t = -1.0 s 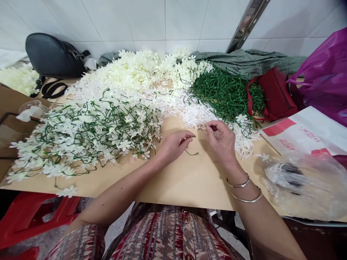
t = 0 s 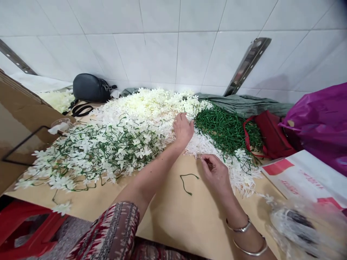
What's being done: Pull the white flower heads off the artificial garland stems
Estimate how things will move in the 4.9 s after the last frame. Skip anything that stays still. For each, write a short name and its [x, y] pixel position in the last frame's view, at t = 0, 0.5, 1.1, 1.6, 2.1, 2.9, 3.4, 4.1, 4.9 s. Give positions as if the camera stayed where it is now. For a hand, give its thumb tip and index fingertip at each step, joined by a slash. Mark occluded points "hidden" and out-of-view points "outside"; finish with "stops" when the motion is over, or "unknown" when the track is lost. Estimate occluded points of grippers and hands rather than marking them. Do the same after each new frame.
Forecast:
handful of white flower heads: [187, 108] [195, 106] [203, 150] [196, 154] stops
single white flower head: hidden hidden hidden [179, 180] [179, 180] [179, 180] [180, 180] [180, 181] [184, 170]
small white plastic stamen: [200, 157] [195, 156] [215, 151] [212, 153] [210, 155] [208, 156] [207, 159] [207, 157] [190, 173]
left hand: [191, 121]/[187, 114] [191, 117]/[190, 108] [197, 171]/[199, 165] [188, 157]/[193, 154] [191, 159]/[191, 151] [190, 157]/[193, 157] [183, 186]/[184, 185] [180, 183]/[180, 185] [186, 171]/[185, 171]
right hand: [202, 160]/[199, 160] [201, 159]/[198, 160] [218, 155]/[216, 154] [214, 156]/[212, 156] [211, 157]/[210, 158] [210, 158]/[209, 159] [207, 159]/[207, 163] [209, 158]/[208, 162] [191, 176]/[192, 177]

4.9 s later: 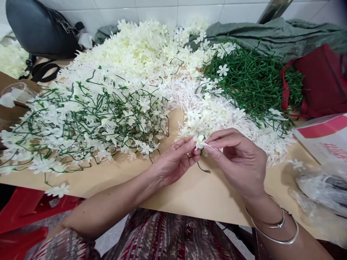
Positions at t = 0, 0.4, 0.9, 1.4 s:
single white flower head: [200, 142] [197, 141] [196, 142] [193, 142]
small white plastic stamen: [205, 144] [202, 143] [206, 142] [212, 137]
left hand: [199, 142]/[195, 141] [199, 139]/[199, 139] [200, 141]/[189, 145] [198, 140]/[191, 139]
right hand: [206, 148]/[210, 150] [204, 145]/[202, 150] [206, 145]/[209, 147] [211, 142]/[217, 144]

